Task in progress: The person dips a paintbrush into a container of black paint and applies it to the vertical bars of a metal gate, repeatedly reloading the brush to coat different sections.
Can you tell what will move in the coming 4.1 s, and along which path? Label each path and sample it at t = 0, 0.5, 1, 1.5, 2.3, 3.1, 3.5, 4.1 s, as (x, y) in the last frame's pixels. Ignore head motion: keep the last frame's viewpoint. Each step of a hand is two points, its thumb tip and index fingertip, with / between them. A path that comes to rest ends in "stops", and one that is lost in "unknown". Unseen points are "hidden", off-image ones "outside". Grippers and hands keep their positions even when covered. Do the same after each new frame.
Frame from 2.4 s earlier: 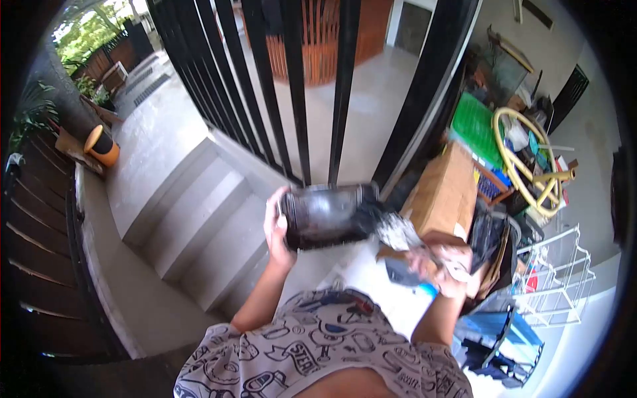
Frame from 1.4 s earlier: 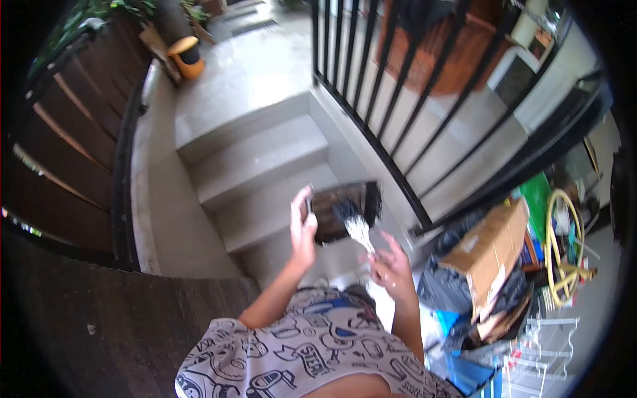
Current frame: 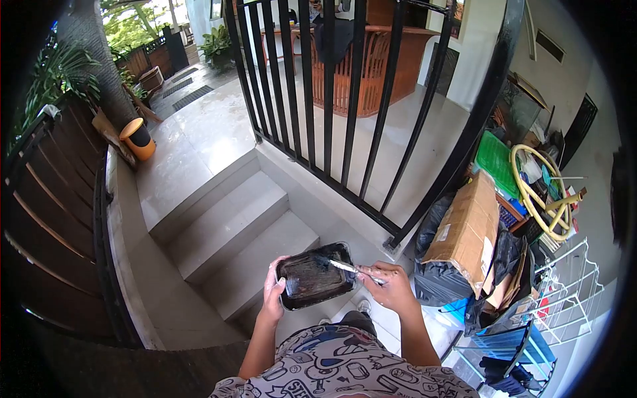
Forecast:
black rectangular paint container: (317, 276) (315, 284) (325, 282) (335, 283) (336, 280) (360, 249) (389, 251) (425, 234)
white-handled paintbrush with black bristles: (348, 268) (334, 277) (337, 279) (335, 278) (332, 278) (460, 236) (507, 188) (535, 130)
left hand: (285, 282)/(289, 258) (285, 290)/(288, 268) (299, 286)/(304, 266) (310, 281)/(315, 262) (310, 270)/(316, 255) (332, 243)/(336, 233) (358, 244)/(363, 233) (401, 238)/(397, 222)
right hand: (362, 277)/(359, 268) (345, 284)/(343, 278) (346, 287)/(343, 280) (343, 288)/(340, 280) (338, 291)/(335, 281) (447, 266)/(454, 255) (511, 210)/(505, 207) (538, 150)/(536, 135)

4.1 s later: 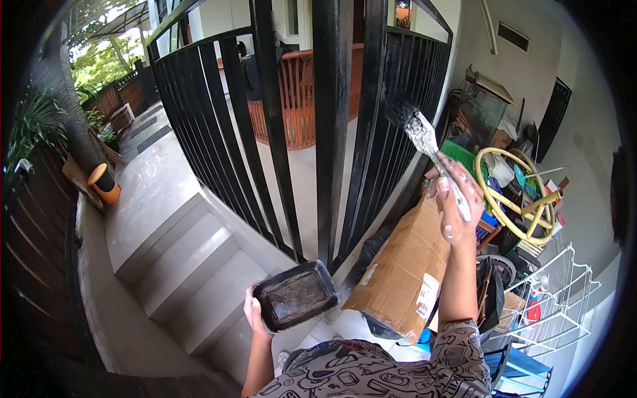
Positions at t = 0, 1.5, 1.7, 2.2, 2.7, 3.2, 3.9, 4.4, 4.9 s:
black rectangular paint container: (296, 296) (310, 298) (312, 297) (306, 298) (299, 298) (300, 296) (311, 293) (330, 294) (343, 291)
white-handled paintbrush with black bristles: (430, 149) (413, 179) (402, 226) (405, 161) (414, 147) (398, 164) (365, 277) (357, 291) (386, 291)
left hand: (256, 301)/(263, 283) (271, 303)/(274, 287) (274, 302)/(277, 285) (269, 302)/(271, 286) (264, 303)/(267, 287) (264, 301)/(267, 287) (280, 296)/(279, 281) (302, 297)/(301, 282) (315, 291)/(316, 276)
right hand: (439, 181)/(434, 156) (415, 199)/(413, 194) (395, 227)/(399, 232) (432, 162)/(410, 171) (440, 157)/(421, 143) (421, 157)/(402, 157) (382, 286)/(374, 272) (371, 287)/(361, 292) (400, 291)/(392, 301)

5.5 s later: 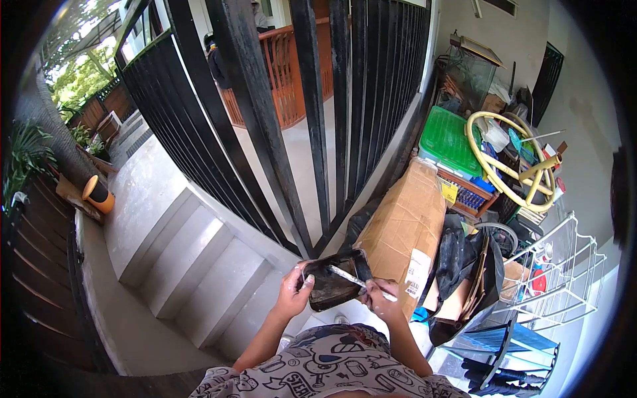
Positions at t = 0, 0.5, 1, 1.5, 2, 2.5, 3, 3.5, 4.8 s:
black rectangular paint container: (335, 279) (343, 289) (338, 283) (340, 282) (336, 284) (334, 289) (303, 281) (272, 283) (235, 302)
white-handled paintbrush with black bristles: (354, 280) (346, 290) (369, 282) (369, 275) (356, 279) (345, 285) (384, 233) (333, 104) (236, 192)
left hand: (311, 276)/(314, 264) (323, 280)/(327, 267) (312, 275)/(317, 263) (312, 276)/(319, 263) (313, 278)/(319, 264) (317, 282)/(322, 268) (272, 278)/(277, 264) (242, 277)/(249, 265) (209, 290)/(217, 279)
right hand: (367, 283)/(363, 294) (353, 293)/(356, 301) (382, 286)/(379, 291) (382, 284)/(381, 286) (365, 286)/(364, 291) (349, 290)/(350, 293) (417, 247)/(404, 245) (348, 119)/(343, 134) (240, 209)/(262, 215)

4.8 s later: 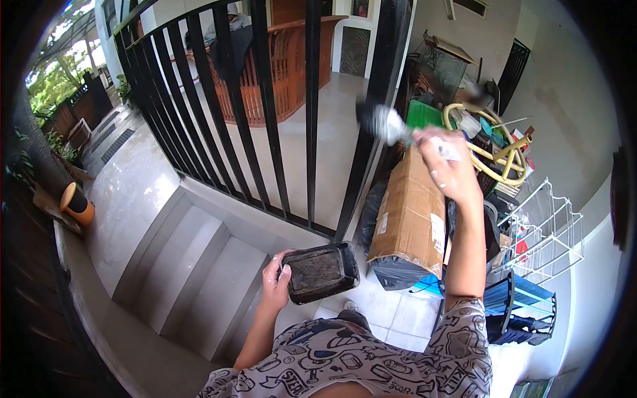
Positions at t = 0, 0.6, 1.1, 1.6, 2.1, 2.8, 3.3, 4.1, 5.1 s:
black rectangular paint container: (320, 272) (309, 278) (301, 278) (299, 278) (302, 277) (306, 279) stops
white-handled paintbrush with black bristles: (400, 132) (405, 106) (375, 161) (395, 136) (388, 175) (414, 139) (409, 142) (413, 144) (394, 149)
left hand: (288, 267)/(293, 254) (274, 275)/(280, 262) (266, 277)/(270, 264) (267, 277)/(269, 263) (270, 276)/(270, 262) (277, 277)/(277, 263) (276, 280)/(276, 266) (275, 278)/(275, 265) (278, 275)/(277, 261)
right hand: (417, 141)/(419, 150) (417, 129)/(420, 142) (383, 167)/(391, 170) (405, 160)/(406, 167) (405, 180)/(409, 187) (428, 163)/(412, 169) (427, 158)/(422, 136) (430, 158)/(416, 145) (409, 156)/(398, 144)

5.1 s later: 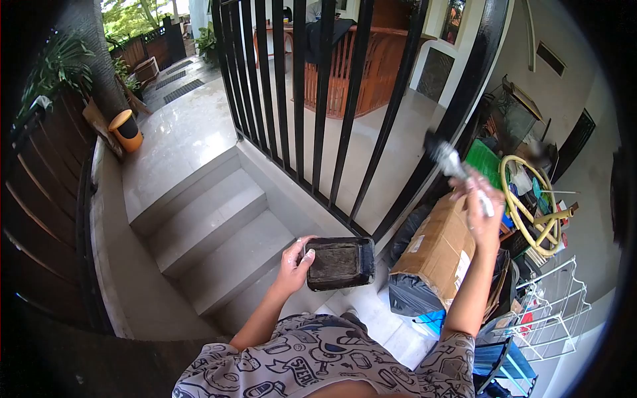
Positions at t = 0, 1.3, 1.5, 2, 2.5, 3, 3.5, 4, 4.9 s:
black rectangular paint container: (338, 263) (352, 256) (354, 256) (396, 256) (432, 247) (447, 242) (446, 237) (445, 237) (440, 243)
white-handled paintbrush with black bristles: (456, 169) (477, 170) (504, 150) (460, 201) (486, 153) (504, 137) (492, 133) (516, 103) (500, 110)
left hand: (312, 251)/(316, 238) (324, 242)/(330, 232) (325, 244)/(330, 233) (372, 248)/(375, 236) (414, 242)/(412, 232) (432, 236)/(431, 226) (430, 231)/(429, 221) (429, 230)/(429, 220) (422, 238)/(423, 226)
right hand: (467, 180)/(460, 167) (484, 170)/(480, 168) (516, 167)/(511, 156) (473, 207)/(464, 210) (490, 167)/(487, 155) (508, 150)/(505, 140) (497, 140)/(492, 131) (519, 113)/(515, 100) (502, 111)/(497, 112)

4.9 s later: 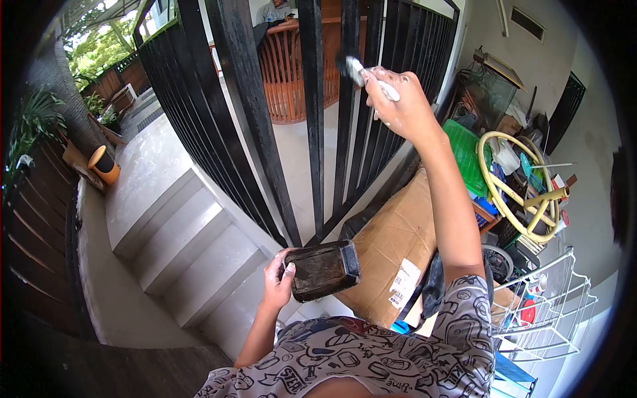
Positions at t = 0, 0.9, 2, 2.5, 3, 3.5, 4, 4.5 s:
black rectangular paint container: (321, 271) (324, 276) (330, 277) (315, 277) (316, 279) (320, 281) stops
white-handled paintbrush with black bristles: (365, 77) (361, 88) (405, 105) (363, 142) (390, 111) (367, 163) (363, 147) (378, 173)
left hand: (292, 266)/(296, 251) (295, 271)/(298, 257) (301, 270)/(305, 257) (285, 273)/(287, 258) (287, 274)/(290, 262) (288, 274)/(292, 260) stops
right hand: (367, 77)/(365, 82) (359, 86)/(356, 83) (437, 129)/(415, 110) (372, 152)/(362, 142) (406, 128)/(397, 112) (376, 162)/(367, 157) (365, 161)/(360, 155) (389, 175)/(379, 178)

